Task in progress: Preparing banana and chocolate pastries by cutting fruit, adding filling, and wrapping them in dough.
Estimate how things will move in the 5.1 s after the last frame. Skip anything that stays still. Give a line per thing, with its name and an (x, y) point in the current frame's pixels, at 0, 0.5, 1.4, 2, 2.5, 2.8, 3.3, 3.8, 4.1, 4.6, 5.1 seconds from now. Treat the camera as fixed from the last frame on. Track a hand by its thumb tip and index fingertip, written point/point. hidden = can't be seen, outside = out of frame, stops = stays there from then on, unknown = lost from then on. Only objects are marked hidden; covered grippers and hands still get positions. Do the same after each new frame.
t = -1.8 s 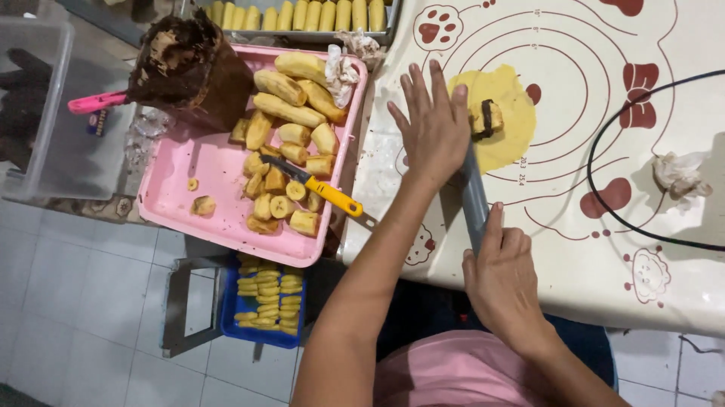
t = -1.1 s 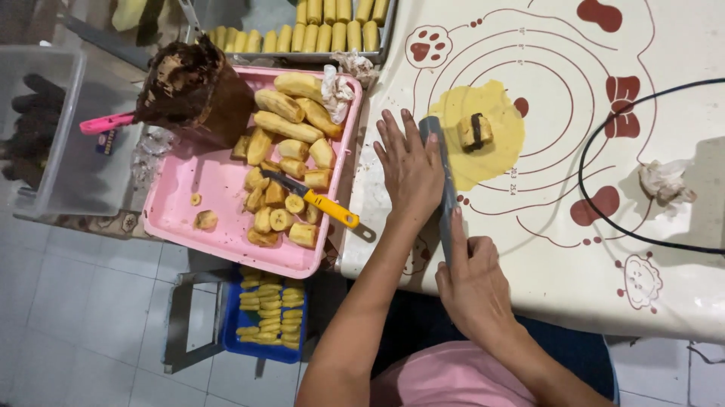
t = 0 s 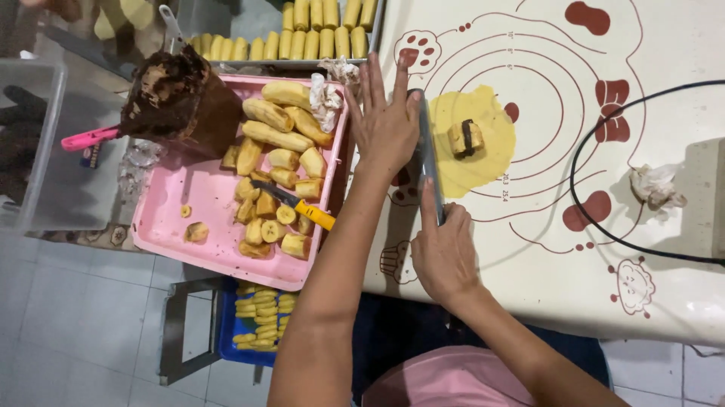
gray pipe rolling pin: (426, 162) (392, 28) (406, 66) stops
yellow-handled knife: (304, 209) (304, 209) (304, 209) (304, 209) (315, 207) (442, 249) (506, 267) (506, 272) (481, 258) (469, 241) (469, 237)
left hand: (414, 94)/(399, 61) (353, 109)/(326, 71) (413, 163)/(423, 132) (330, 271)/(325, 250) (321, 272)/(318, 249) (356, 263)/(354, 242) (412, 197)/(414, 183) (411, 182)/(411, 165) (401, 185)/(405, 166) (403, 178)/(405, 161) (414, 182)/(419, 170)
right hand: (422, 232)/(428, 179) (366, 87)/(405, 48) (437, 127)/(426, 95) (341, 249)/(335, 216) (331, 234)/(345, 217) (457, 280)/(468, 260) (518, 290)/(518, 270) (508, 292)/(522, 272) (486, 287)/(478, 243) (478, 275)/(462, 223) (477, 270)/(473, 228)

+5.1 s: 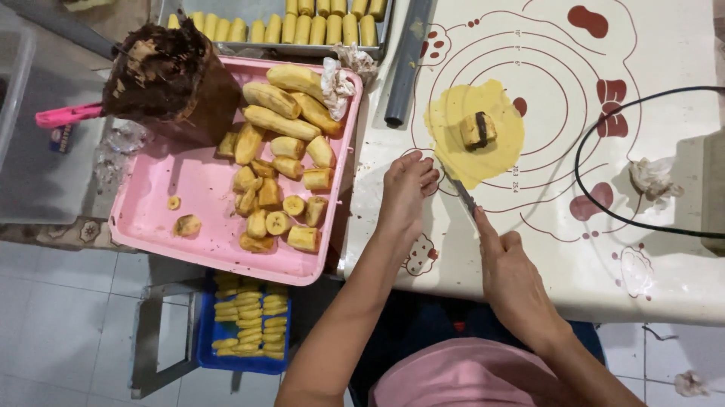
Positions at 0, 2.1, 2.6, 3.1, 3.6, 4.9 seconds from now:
yellow-handled knife: (479, 220) (705, 4) (476, 38) (467, 49) (445, 44) (444, 55)
left hand: (423, 165)/(424, 153) (448, 150)/(449, 145) (444, 150)/(441, 141) (444, 152)/(439, 139) (444, 154)/(435, 140) (442, 140)/(425, 128)
right hand: (484, 254)/(480, 212) (644, 56)/(635, 49) (480, 43)/(461, 53) (473, 61)/(457, 65) (461, 55)/(440, 63) (462, 58)/(445, 70)

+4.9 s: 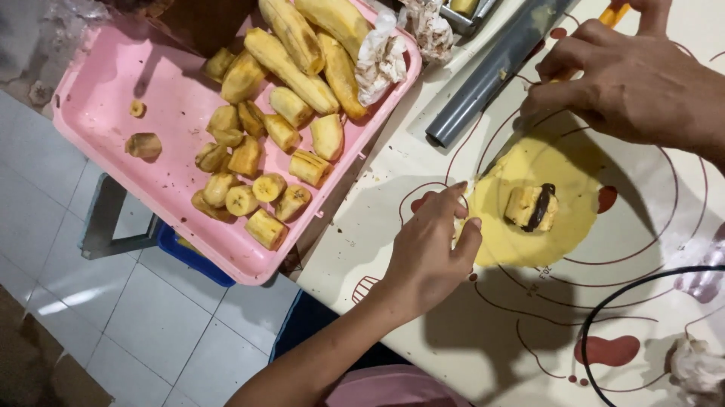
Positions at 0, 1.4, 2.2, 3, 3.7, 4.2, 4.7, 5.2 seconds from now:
yellow-handled knife: (549, 90) (598, 105) (577, 92) (587, 96) (622, 73) stops
left hand: (473, 223)/(463, 187) (492, 164)/(488, 153) (492, 158)/(493, 155) (493, 173)/(485, 162) (494, 169)/(490, 165) (471, 171)/(479, 159) (484, 187)/(483, 170) (483, 188)/(481, 180)
right hand: (571, 101)/(538, 107) (589, 124)/(585, 114) (571, 116)/(556, 107) (579, 124)/(566, 120) (533, 169)/(506, 139) (528, 173)/(532, 158) (532, 180)/(527, 170) (530, 180)/(524, 166)

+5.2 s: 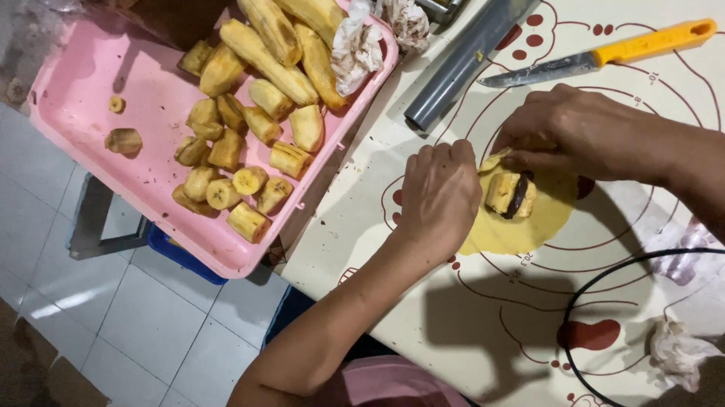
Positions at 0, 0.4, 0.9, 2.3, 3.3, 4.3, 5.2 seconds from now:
yellow dough sheet with banana and chocolate filling: (513, 200) (516, 199) (522, 198) (531, 193) (552, 184) (551, 186) (544, 200)
left hand: (467, 177)/(465, 169) (481, 181)/(477, 170) (477, 186)/(470, 176) (471, 193)/(468, 185) (512, 205)/(504, 170) (521, 217)/(530, 178) (498, 216)/(505, 174)
right hand: (514, 167)/(509, 152) (514, 161)/(512, 153) (514, 162)/(508, 153) (514, 153)/(513, 148) (557, 173)/(537, 161) (570, 181)/(539, 157) (511, 203)/(506, 184)

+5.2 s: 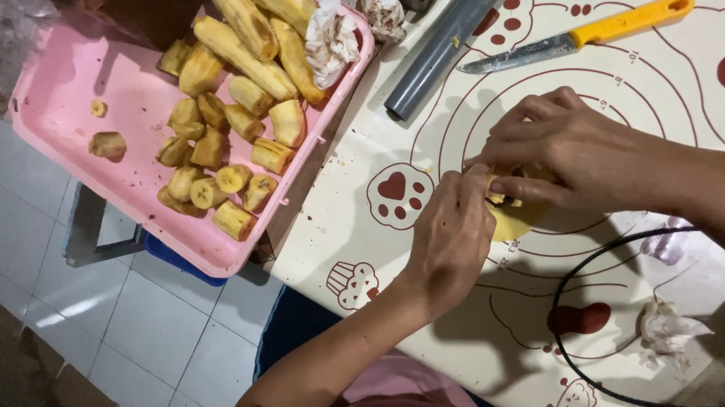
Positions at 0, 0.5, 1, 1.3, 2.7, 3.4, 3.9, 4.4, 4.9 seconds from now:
yellow-handled knife: (578, 37) (578, 37) (578, 37) (578, 37) (578, 37) (566, 59) (541, 326) (564, 284) (549, 281)
yellow dough sheet with banana and chocolate filling: (510, 192) (507, 200) (501, 200) (496, 196) (666, 348) (666, 348) (666, 348) (534, 218) (533, 210)
left hand: (485, 209)/(489, 166) (488, 216)/(481, 179) (473, 230)/(480, 221) (476, 234)/(484, 222) (527, 65)/(543, 28) (530, 62)/(534, 61) (527, 282)/(541, 295) (556, 166)/(569, 158) (556, 168)/(572, 152)
right hand: (498, 195)/(494, 176) (502, 197)/(496, 185) (519, 209)/(501, 198) (530, 202)/(502, 194) outside (491, 335)/(484, 317) (528, 337)/(558, 311) (554, 295)/(586, 268) (543, 290)/(565, 261)

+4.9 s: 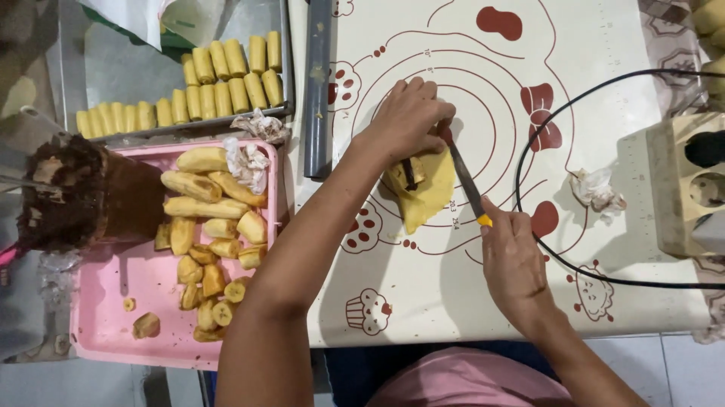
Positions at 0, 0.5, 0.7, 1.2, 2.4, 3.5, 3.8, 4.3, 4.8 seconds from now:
yellow-handled knife: (484, 218) (489, 215) (491, 204) (490, 202) (492, 208) (487, 194) stops
yellow dough sheet with banana and chocolate filling: (421, 177) (420, 175) (422, 174) (425, 178) (421, 173) (411, 172) (409, 170) stops
left hand: (439, 146)/(439, 132) (437, 147)/(439, 143) (440, 146)/(443, 135) (434, 150)/(442, 131) (436, 150)/(438, 148) (426, 142)/(445, 142) (425, 137)/(429, 144) (413, 143)/(416, 144) (410, 150)/(414, 149)
right hand: (487, 228)/(487, 199) (497, 231)/(494, 194) (495, 220)/(495, 186) (501, 217)/(489, 185) (501, 227)/(498, 187) (447, 188)/(449, 178) (442, 183)/(447, 177) (436, 182)/(441, 177) (431, 180)/(433, 173)

